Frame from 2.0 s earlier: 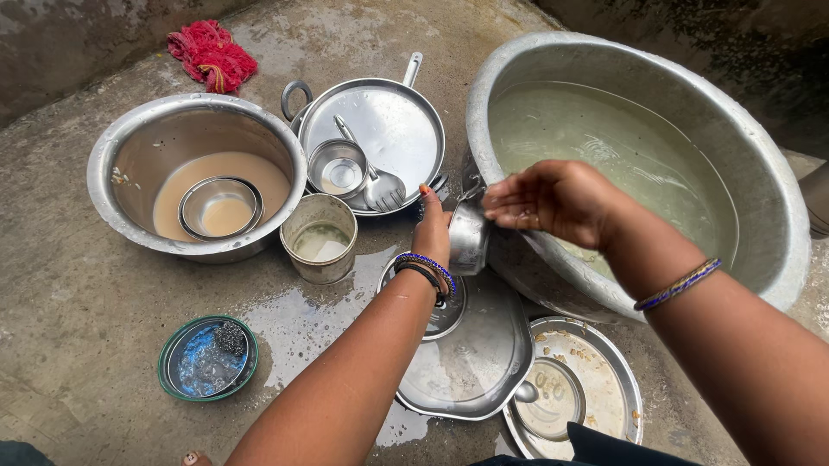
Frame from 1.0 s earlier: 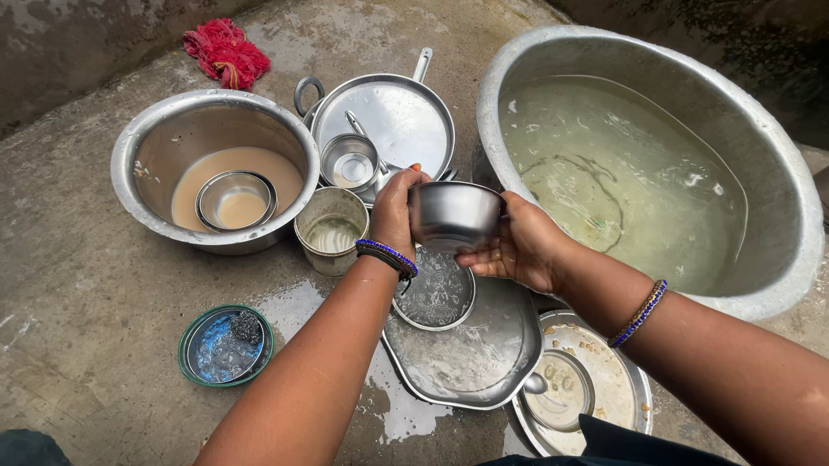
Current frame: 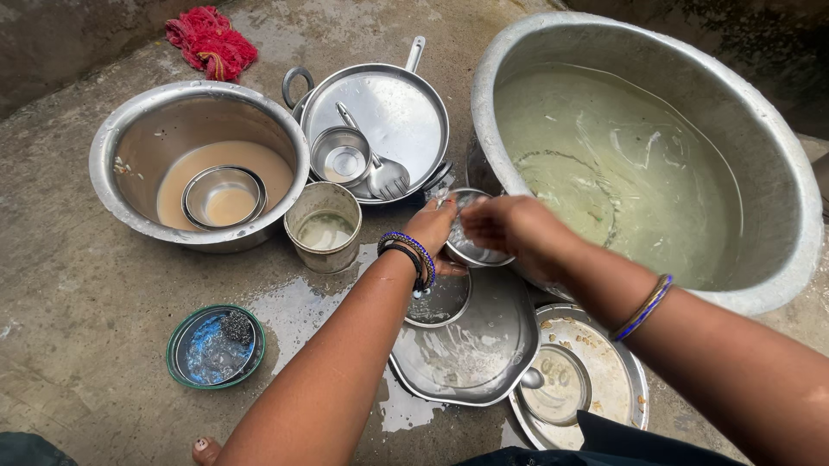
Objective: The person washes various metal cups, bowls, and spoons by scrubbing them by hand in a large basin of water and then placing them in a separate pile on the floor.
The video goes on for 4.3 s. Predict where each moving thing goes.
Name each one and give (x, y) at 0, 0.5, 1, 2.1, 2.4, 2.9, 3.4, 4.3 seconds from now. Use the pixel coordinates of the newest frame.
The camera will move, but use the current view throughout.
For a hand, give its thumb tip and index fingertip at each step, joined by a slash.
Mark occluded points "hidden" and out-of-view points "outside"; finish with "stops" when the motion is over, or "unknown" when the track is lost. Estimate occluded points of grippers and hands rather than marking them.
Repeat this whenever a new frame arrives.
small steel bowl: (474, 230) (467, 230) (458, 213) (466, 218) (474, 228) (581, 190) (601, 166) (465, 234)
left hand: (450, 206)/(448, 203) (441, 206)/(439, 204) (408, 191)/(426, 194) (423, 183)/(469, 216) (422, 184)/(427, 222) (460, 193)/(470, 188) (472, 204)/(474, 199) (450, 204)/(451, 199)
right hand: (482, 206)/(468, 228) (463, 272)/(453, 264) (507, 177)/(512, 164) (457, 198)/(488, 173) (488, 173)/(464, 213) (618, 182)/(618, 184) (631, 182)/(640, 167) (472, 272)/(457, 227)

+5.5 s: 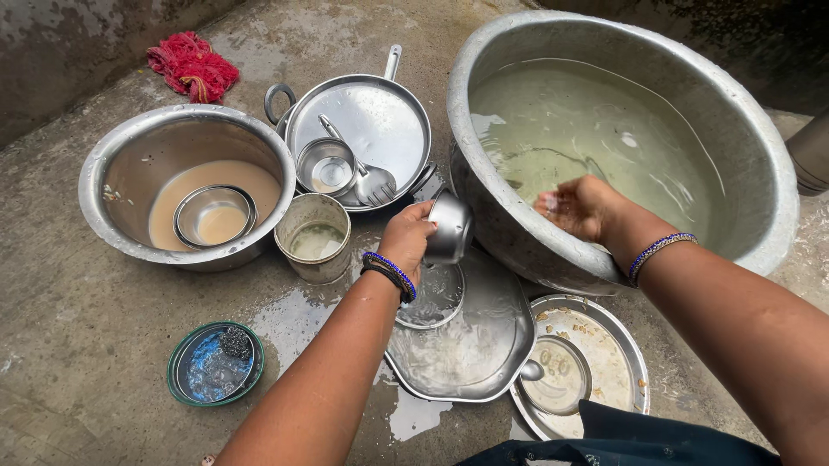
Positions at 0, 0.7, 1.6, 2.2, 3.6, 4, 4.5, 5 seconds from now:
small steel bowl: (448, 228) (443, 226) (559, 212) (571, 121) (456, 139) (556, 209) (579, 99) (438, 143)
left hand: (438, 220)/(445, 199) (398, 183)/(436, 228) (466, 209)/(469, 200) (463, 205)/(453, 193) (370, 253)/(352, 202) (501, 230)/(482, 190) (474, 203)/(451, 186) (387, 165)/(368, 214)
right hand: (560, 173)/(549, 179) (436, 191)/(463, 173) (578, 229)/(574, 229) (618, 121)/(607, 80) (504, 126)/(502, 93) (584, 210)/(578, 214) (553, 129)/(537, 134) (478, 111)/(475, 87)

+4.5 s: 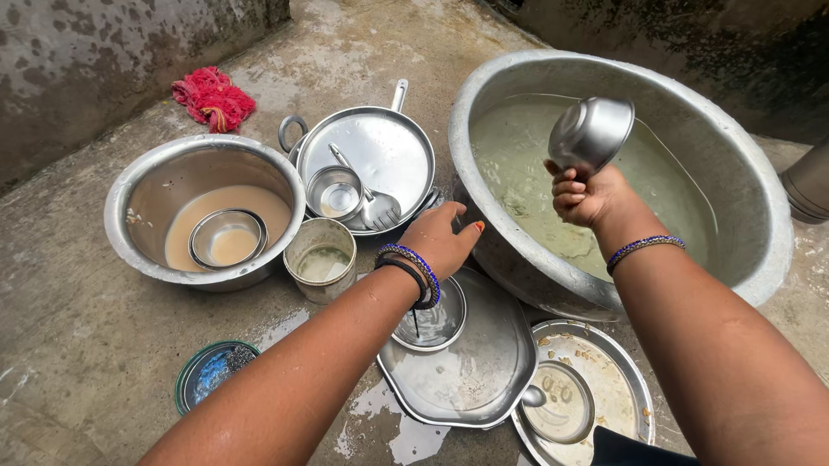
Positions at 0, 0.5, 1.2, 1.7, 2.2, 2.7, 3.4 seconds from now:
small steel bowl: (591, 136) (440, 176) (98, 456) outside outside outside outside
left hand: (479, 228)/(459, 208) (396, 185)/(375, 229) (161, 386)/(183, 382) outside outside outside (101, 435)/(137, 408)
right hand: (567, 159)/(551, 163) (489, 140)/(489, 116) (223, 352)/(227, 321) (173, 388)/(182, 377) (130, 415)/(147, 404) (138, 419)/(159, 405) (146, 384)/(137, 369)

